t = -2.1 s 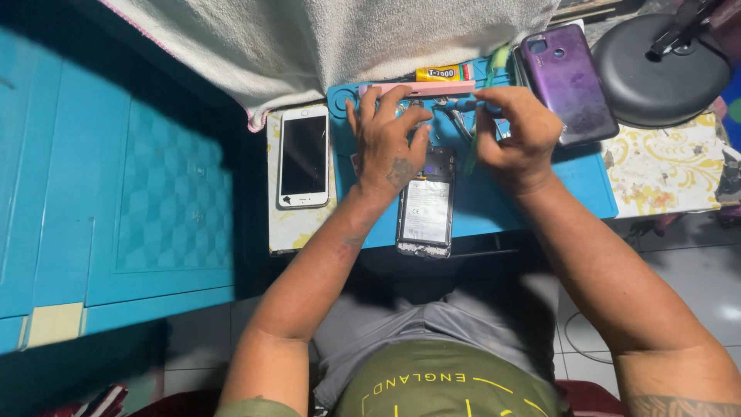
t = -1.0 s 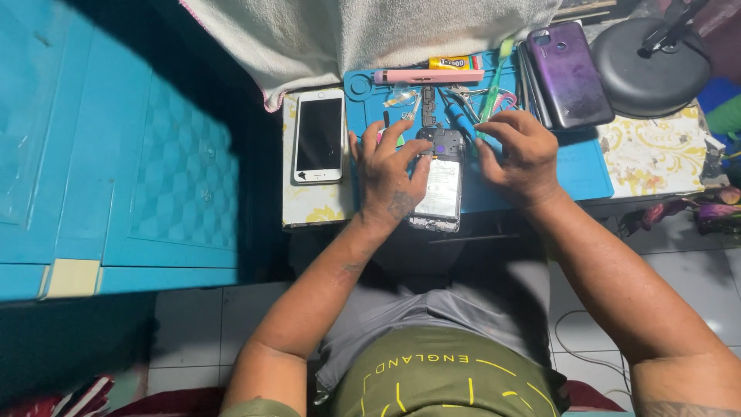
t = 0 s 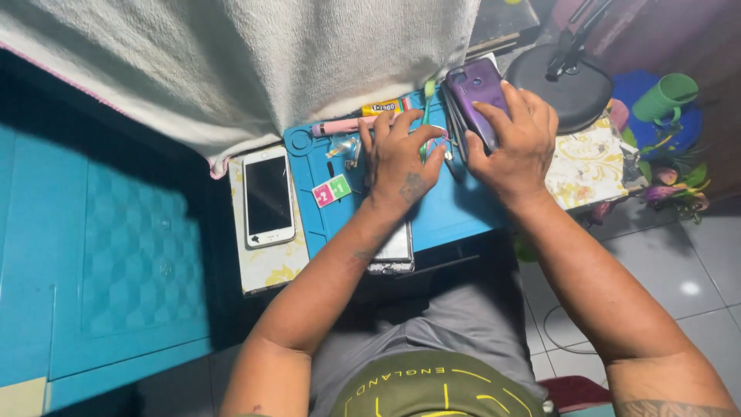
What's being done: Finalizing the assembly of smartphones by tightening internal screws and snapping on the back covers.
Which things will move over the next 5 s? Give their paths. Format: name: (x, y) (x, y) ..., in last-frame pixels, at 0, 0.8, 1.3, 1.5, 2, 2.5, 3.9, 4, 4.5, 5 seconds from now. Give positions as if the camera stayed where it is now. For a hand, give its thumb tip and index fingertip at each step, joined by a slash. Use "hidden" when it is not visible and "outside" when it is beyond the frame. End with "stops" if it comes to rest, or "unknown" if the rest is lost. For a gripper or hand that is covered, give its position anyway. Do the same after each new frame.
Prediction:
purple phone back cover: (480, 101) (482, 104) (398, 180) (393, 187) (384, 199) (416, 173) (388, 202) (384, 204) (385, 202) (397, 197)
smartphone body with silver battery: (394, 241) (394, 241) (394, 241) (394, 241) (394, 241) (387, 218) (389, 218) (390, 219) (393, 218) (399, 213)
left hand: (442, 150)/(438, 137) (446, 144)/(441, 129) (380, 198)/(372, 197) (377, 207)/(367, 207) (370, 214)/(362, 216) (376, 212)/(372, 210) (369, 223)/(351, 188) (364, 221)/(347, 189) (351, 222)/(334, 193) (351, 209)/(331, 186)
right hand: (469, 131)/(479, 109) (470, 142)/(483, 112) (394, 217)/(400, 187) (390, 223)/(395, 196) (382, 238)/(389, 205) (409, 208)/(421, 177) (400, 228)/(386, 191) (406, 225)/(391, 186) (407, 213)/(398, 176) (414, 212)/(422, 165)

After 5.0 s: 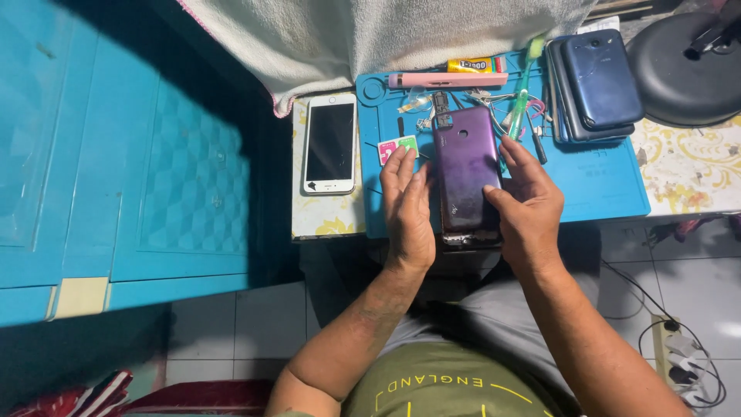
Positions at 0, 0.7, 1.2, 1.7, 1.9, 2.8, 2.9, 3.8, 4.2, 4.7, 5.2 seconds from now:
purple phone back cover: (468, 170) (450, 161) (452, 164) (459, 165) (460, 156) (454, 137) (453, 138) (446, 121) (454, 123) (450, 135) (447, 139)
smartphone body with silver battery: (468, 188) (455, 174) (454, 171) (459, 169) (460, 159) (454, 138) (452, 139) (445, 122) (453, 123) (449, 136) (446, 140)
left hand: (417, 175)/(398, 146) (439, 163)/(425, 133) (431, 155)/(431, 135) (420, 138)/(453, 125) (419, 125)/(452, 110) (413, 104)/(444, 89) (416, 106)/(446, 92) (434, 125)/(429, 85) (442, 131)/(437, 86) (429, 114)/(434, 95) (433, 116)/(433, 97)
right hand: (484, 190)/(506, 138) (471, 189)/(475, 141) (468, 178)/(468, 136) (437, 118)/(427, 103) (444, 119)/(431, 99) (431, 110)/(419, 95) (430, 111)/(419, 95) (465, 108)/(474, 41) (467, 133)/(477, 83) (462, 147)/(463, 92) (455, 136)/(446, 111)

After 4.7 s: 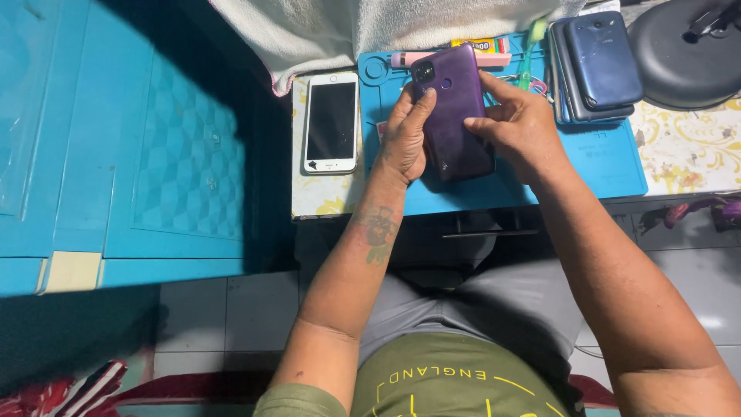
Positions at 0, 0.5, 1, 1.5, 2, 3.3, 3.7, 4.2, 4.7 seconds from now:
purple phone back cover: (453, 114) (450, 117) (456, 126) (477, 134) (475, 138) (494, 167) (486, 148) (477, 147) (485, 113)
smartphone body with silver battery: (453, 114) (450, 117) (456, 126) (477, 134) (475, 138) (494, 167) (486, 148) (477, 147) (485, 113)
left hand: (432, 91)/(437, 74) (437, 93)/(436, 75) (445, 100)/(446, 73) (464, 112)/(463, 84) (462, 118)/(460, 86) (460, 108)/(478, 113) (445, 99)/(446, 117) (439, 94)/(446, 99) (478, 127)/(471, 148)
right hand: (465, 124)/(467, 69) (460, 113)/(451, 88) (465, 64)/(502, 89) (480, 68)/(478, 82) (475, 71)/(480, 87) (467, 103)/(465, 117) (474, 91)/(493, 123) (478, 175)/(479, 169) (459, 148)/(479, 145)

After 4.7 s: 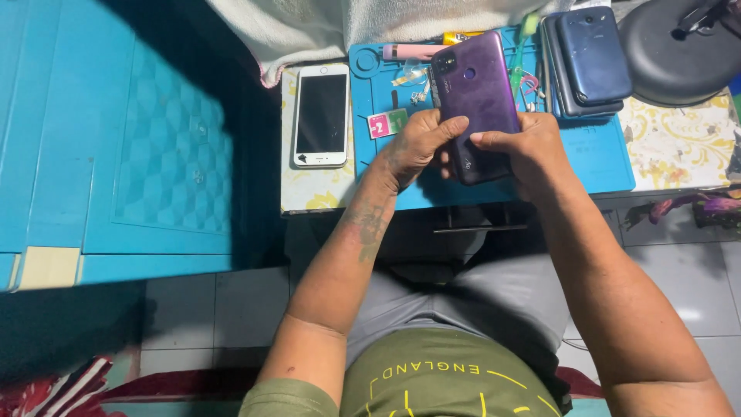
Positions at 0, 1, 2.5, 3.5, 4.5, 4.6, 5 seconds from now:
purple phone back cover: (477, 107) (447, 109) (442, 117) (430, 128) (449, 136) (449, 140) (446, 146)
smartphone body with silver battery: (477, 107) (447, 109) (442, 117) (430, 128) (449, 136) (449, 140) (446, 146)
left hand: (470, 121)/(463, 142) (428, 66)/(441, 68) (407, 73)/(422, 73) (403, 65)/(406, 80) (438, 71)/(428, 84) (437, 74)/(426, 89) (444, 78)/(435, 96)
right hand: (451, 142)/(470, 140) (452, 141)/(450, 166) (450, 148)/(454, 184) (438, 165)/(444, 194) (429, 111)/(438, 127) (440, 112)/(442, 131) (435, 96)/(438, 114)

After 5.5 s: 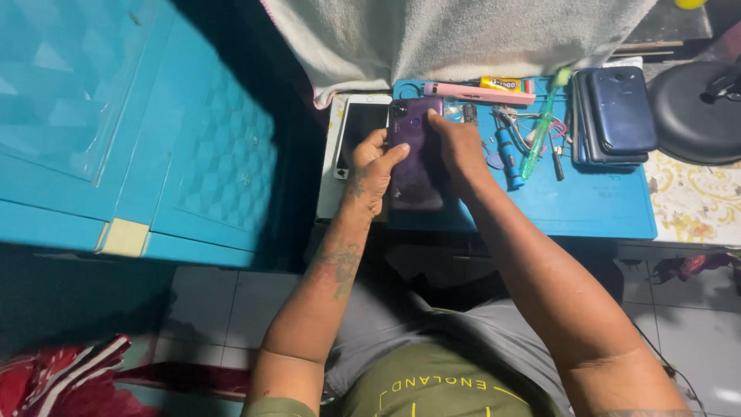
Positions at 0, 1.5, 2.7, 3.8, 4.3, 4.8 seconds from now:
purple phone back cover: (417, 154) (360, 139) stops
smartphone body with silver battery: (417, 154) (360, 139) stops
dark blue smartphone: (623, 110) (623, 110) (623, 110) (622, 105) (624, 108) (473, 130)
left hand: (411, 147)/(406, 133) (351, 129)/(346, 118) (480, 133)/(480, 117) (606, 153)/(600, 129) (596, 134)/(591, 96) (470, 117)/(471, 103)
right hand: (417, 115)/(426, 131) (384, 159)/(379, 142) (513, 145)/(512, 134) (642, 137)/(657, 108) (628, 145)/(699, 101) (513, 162)/(526, 131)

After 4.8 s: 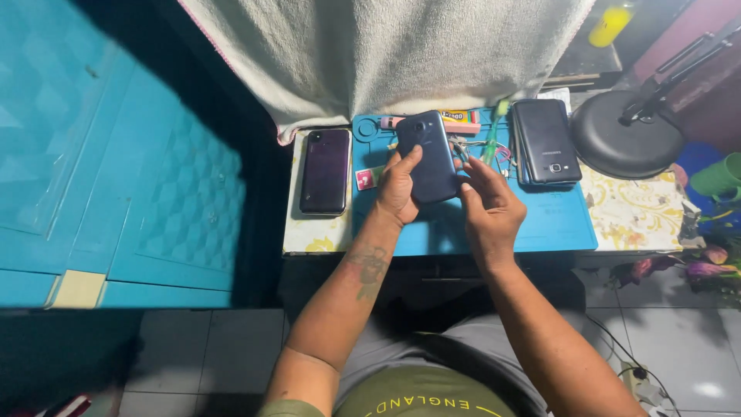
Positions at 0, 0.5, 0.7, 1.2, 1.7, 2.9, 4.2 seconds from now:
dark blue smartphone: (427, 158) (416, 160) (411, 160) (416, 159) (434, 149) (435, 170) (432, 162)
left hand: (422, 146)/(423, 134) (414, 148)/(419, 139) (405, 145)/(411, 134) (406, 150)/(412, 139) (406, 144)/(410, 122) (424, 157)/(414, 135) (447, 169)/(397, 118)
right hand: (463, 186)/(471, 158) (481, 182)/(474, 172) (462, 193)/(464, 189) (439, 201)/(420, 169) (454, 186)/(445, 156) (444, 190)/(447, 181) (442, 188)/(442, 177)

